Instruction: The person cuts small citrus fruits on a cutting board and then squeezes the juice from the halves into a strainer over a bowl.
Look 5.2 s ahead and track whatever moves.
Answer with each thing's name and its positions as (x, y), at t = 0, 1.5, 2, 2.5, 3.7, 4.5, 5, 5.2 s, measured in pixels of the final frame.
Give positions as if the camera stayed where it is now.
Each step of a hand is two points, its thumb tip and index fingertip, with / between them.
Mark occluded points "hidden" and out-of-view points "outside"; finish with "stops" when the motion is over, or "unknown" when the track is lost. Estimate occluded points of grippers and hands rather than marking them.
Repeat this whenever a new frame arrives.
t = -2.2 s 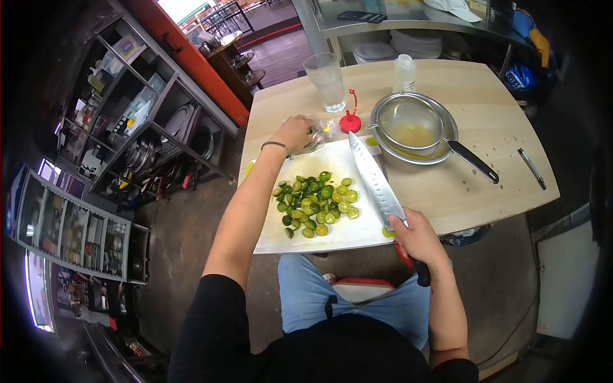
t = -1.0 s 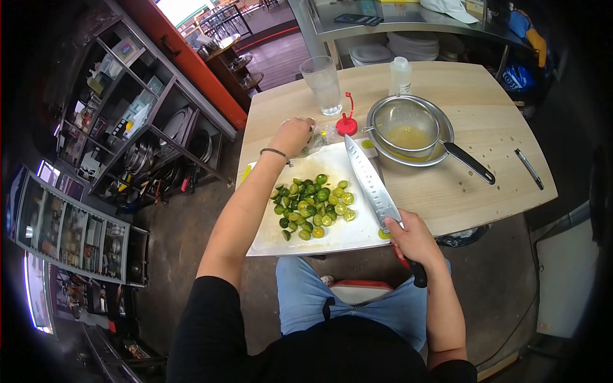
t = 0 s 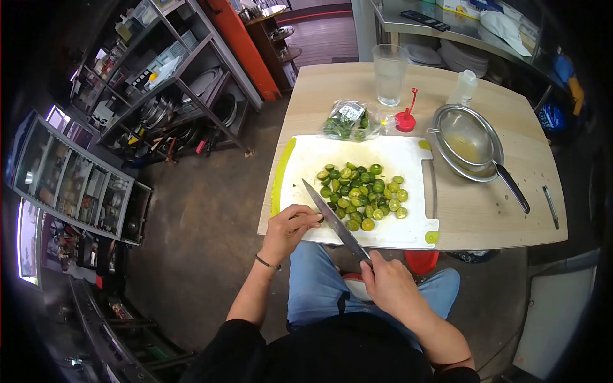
chef's knife with black handle: (351, 242) (347, 227) (352, 238) (355, 237) (365, 230) (440, 220) (418, 233) (366, 254)
small green citrus fruit: hidden hidden hidden hidden hidden hidden (328, 179) (312, 203)
left hand: (315, 222)/(319, 213) (299, 203)/(302, 193) (315, 213)/(308, 184) (322, 215)/(324, 206) (322, 206)/(321, 202) (367, 123)/(365, 114) (328, 185)/(328, 167) (314, 209)/(310, 193)
right hand: (362, 262)/(373, 263) (349, 235)/(359, 236) (356, 246)/(364, 244) (363, 254)/(372, 252) (370, 239)/(377, 241) (440, 231)/(434, 236) (419, 247)/(419, 252) (374, 269)/(380, 267)

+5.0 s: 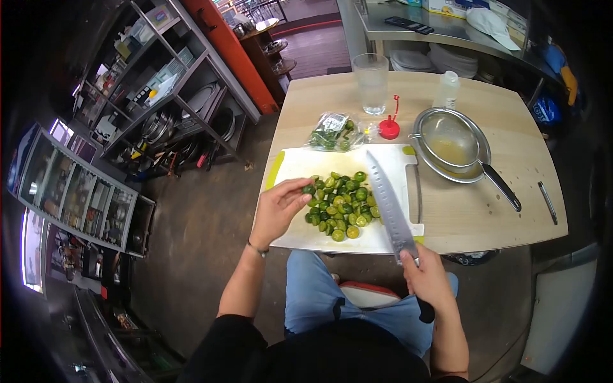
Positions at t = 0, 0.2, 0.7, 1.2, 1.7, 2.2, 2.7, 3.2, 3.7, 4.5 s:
chef's knife with black handle: (401, 237) (349, 260) (337, 244) (325, 236) (321, 233) (377, 228) (421, 216) stops
small green citrus fruit: (309, 190) (296, 213) (311, 221) (309, 223) (309, 224) hidden hidden hidden hidden hidden
left hand: (309, 195)/(310, 178) (299, 218)/(294, 203) (309, 224)/(307, 217) (306, 224)/(305, 220) (306, 224)/(305, 221) (308, 201)/(306, 198) (347, 123)/(345, 124) (340, 124)/(337, 118) (341, 120)/(337, 121) (295, 192)/(292, 177)
right hand: (402, 252)/(403, 256) (357, 273)/(364, 272) (345, 259)/(355, 258) (333, 252)/(343, 251) (331, 249)/(335, 244) (378, 239)/(381, 241) (420, 225)/(415, 230) stops

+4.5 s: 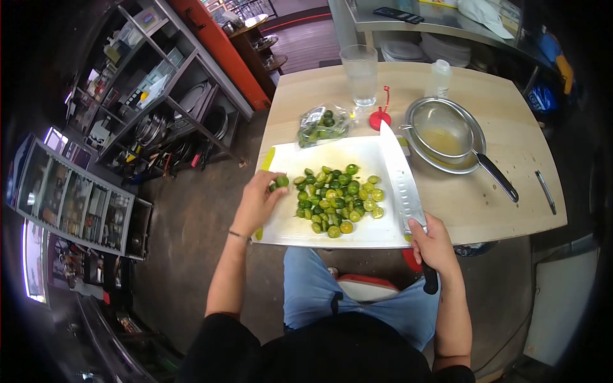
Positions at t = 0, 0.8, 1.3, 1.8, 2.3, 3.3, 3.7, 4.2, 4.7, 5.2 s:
chef's knife with black handle: (411, 207) (337, 247) (334, 241) (324, 237) (320, 234) (322, 245) (317, 252) (334, 241) (324, 239) (307, 221)
small green citrus fruit: (282, 181) (271, 206) (305, 220) (303, 218) (303, 219) hidden hidden hidden hidden hidden
small dark green citrus fruit: (273, 186) (268, 212) (270, 210) (270, 210) (270, 210) (270, 215) (275, 228) (291, 216) stops
left hand: (285, 189)/(282, 173) (276, 210)/(269, 196) (305, 225)/(302, 216) (302, 222)/(299, 218) (301, 222)/(298, 218) (275, 218)/(272, 207) (283, 232)/(275, 218) (295, 221)/(288, 212) (295, 215)/(291, 211) (295, 215)/(291, 212)
right hand: (409, 218)/(405, 224) (340, 256)/(350, 259) (343, 258)/(353, 256) (334, 255)/(346, 254) (334, 251)/(338, 248) (327, 255)/(337, 253) (325, 264)/(336, 262) (338, 251)/(347, 247) (333, 254)/(343, 252) (312, 230)/(322, 228)

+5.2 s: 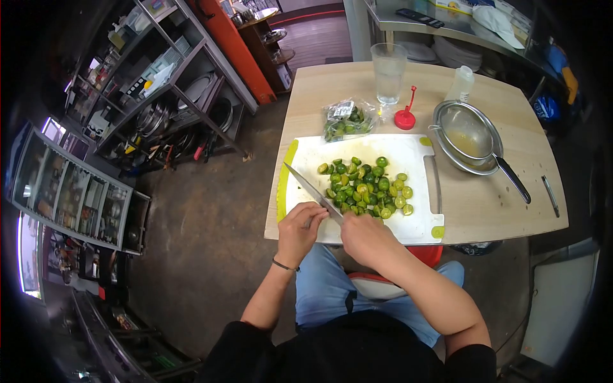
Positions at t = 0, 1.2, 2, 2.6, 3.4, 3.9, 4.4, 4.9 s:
chef's knife with black handle: (338, 217) (438, 207) (438, 208) (439, 208) (354, 240) (332, 219) (340, 230) (438, 187)
small green citrus fruit: hidden hidden hidden (361, 119) (323, 218) (325, 218) (321, 212) hidden
left hand: (325, 211)/(321, 207) (360, 115)/(359, 115) (359, 128)/(359, 114) (360, 125)/(362, 107) (324, 221)/(320, 215) (325, 218)/(321, 215) (320, 216)/(317, 212) (329, 200)/(326, 194)
right hand: (344, 226)/(353, 225) (442, 219)/(436, 223) (441, 219)/(434, 219) (442, 219)/(435, 221) (365, 254)/(374, 253) (344, 232)/(347, 228) (342, 233)/(351, 231) (451, 205)/(449, 191)

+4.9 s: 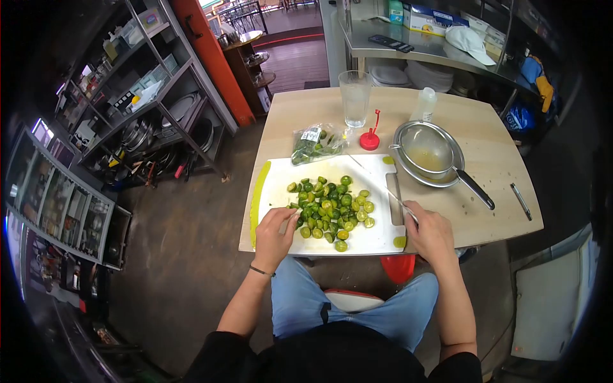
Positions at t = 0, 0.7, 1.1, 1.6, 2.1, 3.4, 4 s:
chef's knife with black handle: (397, 200) (381, 185) stops
yellow-green citrus half: hidden hidden (376, 205) (394, 179) (426, 145) (371, 150) hidden
left hand: (296, 214)/(293, 209) (299, 221)/(296, 216) (297, 222)/(294, 216) (350, 204)/(354, 195) (349, 207)/(355, 199) (347, 200)/(351, 193) (348, 183)/(352, 172)
right hand: (409, 215)/(407, 203) (375, 210)/(373, 199) (375, 204)/(376, 198) (397, 186)/(393, 172) (427, 147)/(425, 144) (371, 155)/(372, 150) (370, 192)/(365, 180)

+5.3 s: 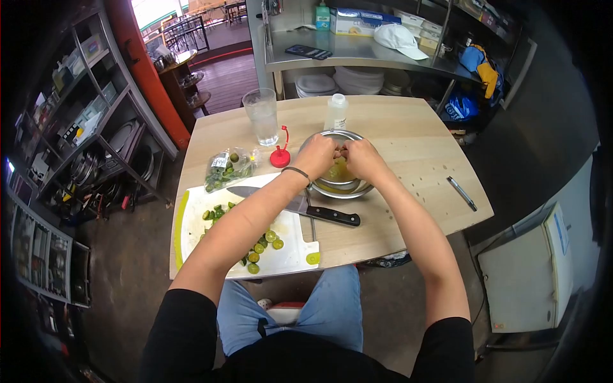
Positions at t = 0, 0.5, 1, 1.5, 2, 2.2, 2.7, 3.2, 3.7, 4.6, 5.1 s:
green citrus half: (339, 150) (337, 145) (339, 148) (340, 146) (303, 146) (231, 167) (199, 198) (197, 201) (197, 201) (197, 201) hidden
yellow-green citrus half: hidden hidden hidden hidden hidden hidden hidden (214, 189) (251, 160) (339, 154) (337, 159)
left hand: (336, 152)/(338, 148) (331, 147)/(337, 139) (327, 149)/(338, 145) (333, 144)/(339, 139) (307, 151)/(308, 144) (237, 170)/(235, 164) (203, 202)/(202, 194) (202, 219)/(200, 210) (208, 223)/(206, 221) (260, 208)/(260, 207) (202, 198)/(201, 190)
right hand: (350, 155)/(346, 151) (339, 148)/(340, 142) (351, 154)/(339, 148) (353, 145)/(350, 143) (340, 146)/(343, 146) (276, 199)/(277, 197) (260, 219)/(265, 210) (207, 198)/(212, 198) (246, 160)/(246, 154) (342, 156)/(333, 147) (343, 161)/(334, 155)

